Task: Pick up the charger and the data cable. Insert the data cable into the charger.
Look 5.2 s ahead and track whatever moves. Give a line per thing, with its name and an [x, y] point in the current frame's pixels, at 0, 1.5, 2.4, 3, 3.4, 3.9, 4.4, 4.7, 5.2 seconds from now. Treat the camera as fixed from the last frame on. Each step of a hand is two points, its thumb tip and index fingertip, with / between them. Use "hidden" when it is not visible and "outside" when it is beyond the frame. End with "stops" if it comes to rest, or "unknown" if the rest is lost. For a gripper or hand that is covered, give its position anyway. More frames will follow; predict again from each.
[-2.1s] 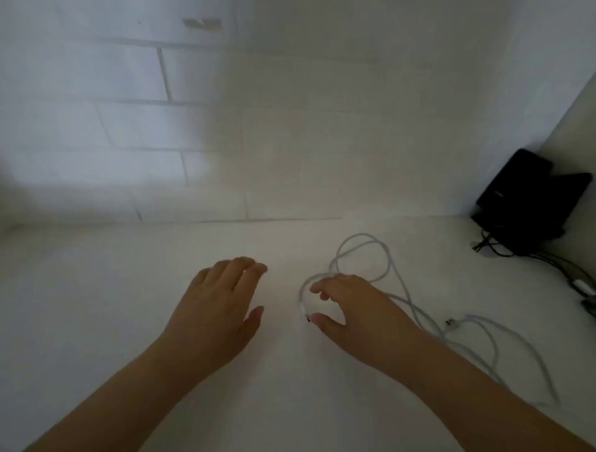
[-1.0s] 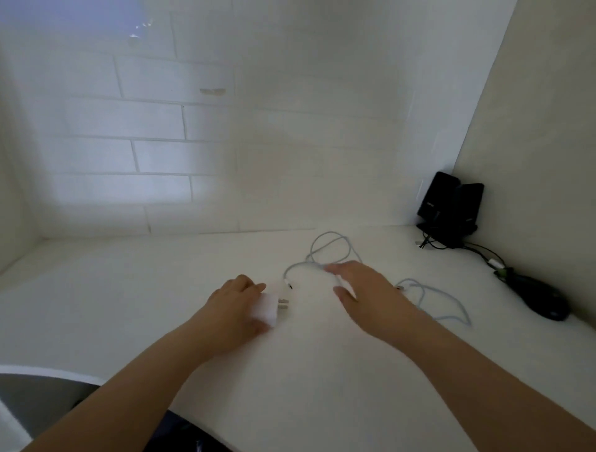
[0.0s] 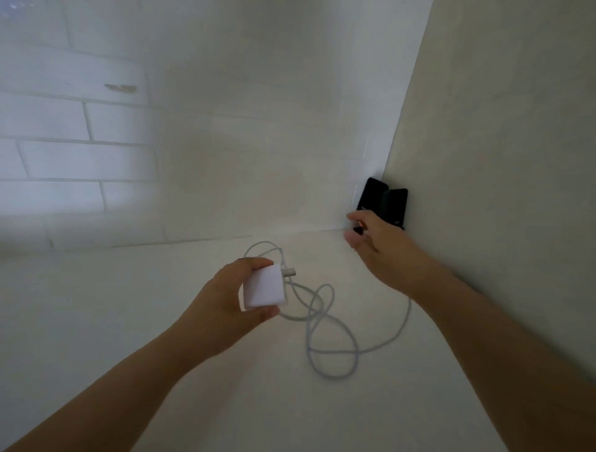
white wall charger: [264, 286] [228, 299] [229, 305] [224, 302] [233, 313] [235, 312] [218, 321] [231, 313] [216, 305]
white data cable: [321, 322] [294, 367] [297, 368] [308, 360] [311, 367] [309, 376] [307, 378] [306, 385] [300, 394]
left hand: [278, 309]/[273, 261] [216, 289]/[239, 288] [228, 300]/[246, 298] [227, 353]/[228, 278] [238, 376]/[232, 283] [235, 364]/[233, 290] [226, 394]/[221, 293] [236, 376]/[223, 290] [221, 342]/[222, 269]
right hand: [348, 227]/[344, 214] [264, 299]/[261, 304] [271, 313]/[268, 317] [286, 290]/[285, 295] [280, 300]/[282, 306] [275, 309]/[275, 315] [265, 304]/[262, 309] [265, 297]/[267, 332] [245, 301]/[233, 343]

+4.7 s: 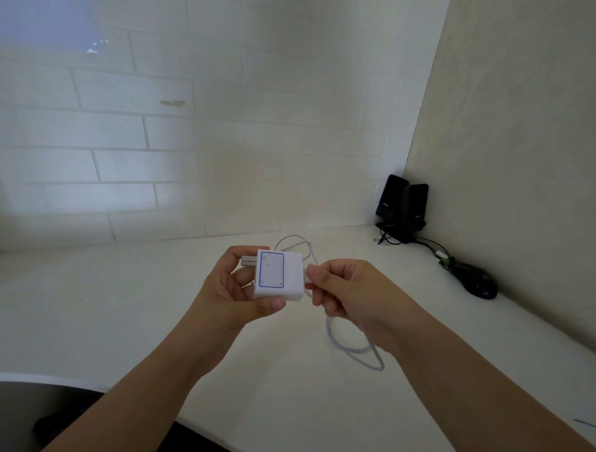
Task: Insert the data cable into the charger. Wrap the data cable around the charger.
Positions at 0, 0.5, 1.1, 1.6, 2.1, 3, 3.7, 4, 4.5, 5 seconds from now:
white wall charger: [279, 274] [267, 268] [241, 254] [275, 302] [291, 312] [228, 232] [268, 264] [283, 303] [272, 304] [282, 298]
white data cable: [340, 331] [335, 339] [285, 273] [315, 298] [315, 295] [295, 276] [281, 285] [282, 303] [291, 280] [284, 290]
left hand: [286, 319]/[271, 258] [276, 290]/[268, 243] [269, 257]/[241, 237] [288, 326]/[292, 286] [298, 355]/[313, 296] [224, 214]/[237, 220] [293, 262]/[294, 263] [305, 305]/[306, 317] [279, 325]/[296, 293] [297, 332]/[306, 258]
right hand: [304, 266]/[307, 291] [287, 269]/[279, 302] [278, 286]/[276, 296] [274, 288]/[283, 276] [295, 273]/[301, 273] [268, 325]/[250, 294] [261, 298]/[291, 277] [281, 321]/[316, 275] [312, 266]/[314, 273] [296, 281]/[301, 300]

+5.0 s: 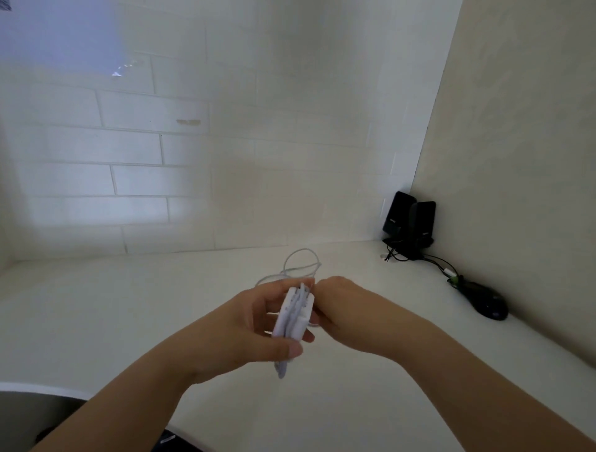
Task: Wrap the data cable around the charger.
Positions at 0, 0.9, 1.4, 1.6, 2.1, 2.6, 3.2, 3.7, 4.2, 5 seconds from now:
white wall charger: [292, 317] [253, 285] [275, 318] [281, 327] [290, 333] [292, 329] [276, 307] [232, 272] [273, 314] [293, 330]
white data cable: [293, 308] [280, 302] [283, 321] [286, 327] [293, 323] [293, 332] [286, 312] [255, 302] [283, 325] [303, 344]
left hand: [307, 352]/[316, 277] [272, 282]/[267, 260] [301, 329]/[300, 302] [306, 334]/[298, 340] [299, 360]/[319, 320] [299, 369]/[314, 278] [297, 316]/[309, 303] [260, 265]/[257, 266] [303, 317]/[301, 313] [322, 370]/[313, 277]
right hand: [306, 299]/[310, 319] [272, 348]/[269, 353] [298, 322]/[312, 325] [293, 301]/[307, 294] [305, 285]/[315, 294] [301, 295]/[301, 302] [292, 315]/[268, 287] [268, 359]/[271, 349] [279, 341]/[289, 331] [304, 294]/[310, 300]

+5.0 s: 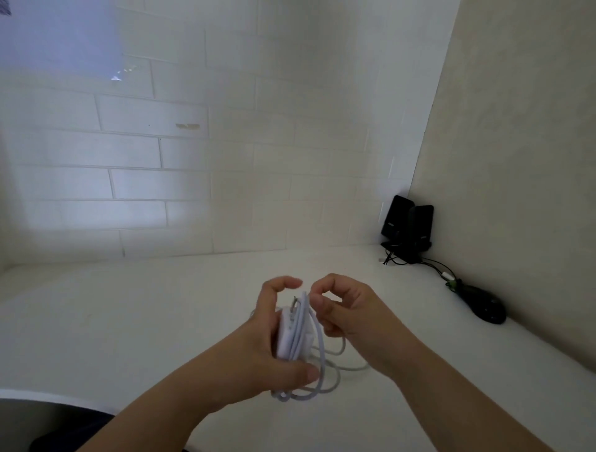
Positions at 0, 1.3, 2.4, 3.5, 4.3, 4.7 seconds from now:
white wall charger: [292, 336] [251, 295] [271, 329] [272, 322] [232, 281] [270, 331]
white data cable: [303, 349] [265, 320] [281, 343] [271, 330] [246, 297] [280, 342]
left hand: [322, 375]/[313, 281] [274, 277]/[282, 316] [309, 322]/[298, 318] [295, 344]/[299, 307] [256, 267]/[253, 280] [314, 329]/[292, 320]
right hand: [304, 299]/[310, 305] [269, 339]/[255, 294] [279, 337]/[291, 326] [290, 315]/[264, 274] [256, 388]/[244, 368] [283, 329]/[310, 316]

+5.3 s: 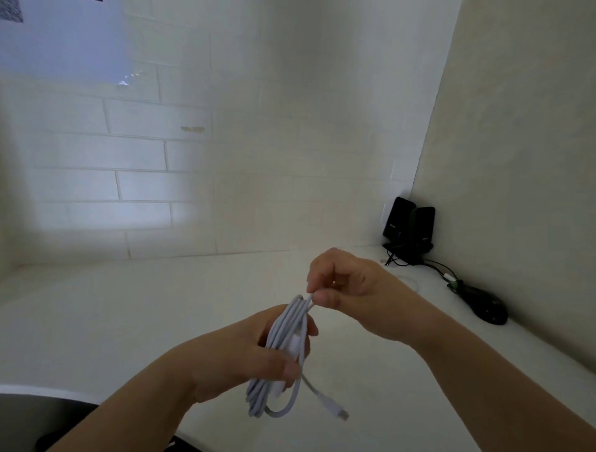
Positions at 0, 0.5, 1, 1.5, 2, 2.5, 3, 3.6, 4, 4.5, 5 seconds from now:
white wall charger: [288, 352] [278, 340] [262, 310] [251, 306] [223, 276] [233, 290] [239, 310] [271, 352] [278, 342] [275, 315] [237, 284]
white data cable: [281, 356] [273, 344] [253, 322] [251, 316] [237, 289] [244, 305] [244, 326] [276, 362] [288, 345] [280, 325] [243, 292]
left hand: [295, 374]/[315, 343] [288, 359]/[298, 322] [269, 311]/[301, 301] [268, 295]/[278, 297] [245, 256]/[236, 269] [264, 279]/[236, 272] [274, 315]/[238, 282] [293, 393]/[299, 331] [301, 393]/[306, 293] [299, 344]/[296, 280] [252, 268]/[259, 280]
right hand: [305, 300]/[308, 293] [301, 302]/[279, 284] [282, 327]/[260, 302] [274, 324]/[279, 330] [315, 368]/[289, 363] [304, 364]/[258, 362] [340, 307]/[303, 300] [297, 310]/[295, 308] [298, 300]/[302, 297] [293, 309]/[273, 286] [278, 358]/[257, 344]

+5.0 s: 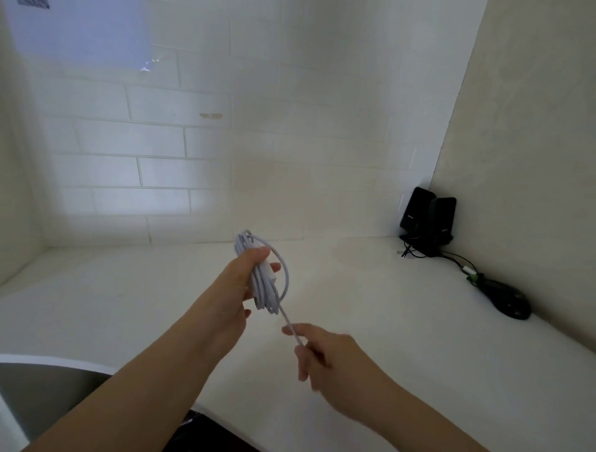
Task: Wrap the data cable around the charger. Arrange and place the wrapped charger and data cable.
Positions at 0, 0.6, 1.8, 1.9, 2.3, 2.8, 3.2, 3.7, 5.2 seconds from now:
white wall charger: [258, 268] [267, 297] [287, 302] [288, 300] [286, 287] [292, 281] [291, 281] [300, 294] [291, 279]
white data cable: [264, 277] [282, 309] [288, 317] [289, 315] [290, 303] [292, 289] [293, 292] [306, 306] [294, 289]
left hand: [272, 253]/[279, 265] [303, 281]/[285, 282] [286, 296]/[306, 304] [285, 294]/[307, 299] [291, 283]/[302, 276] [308, 284]/[288, 254] [302, 290]/[287, 255] [305, 303]/[302, 265] [300, 278]/[284, 248]
right hand: [297, 342]/[276, 327] [300, 304]/[297, 307] [299, 310]/[297, 296] [303, 301]/[297, 289] [312, 288]/[309, 295] [319, 275]/[319, 239] [320, 275]/[319, 241] [314, 300]/[299, 284] [315, 291]/[312, 280]

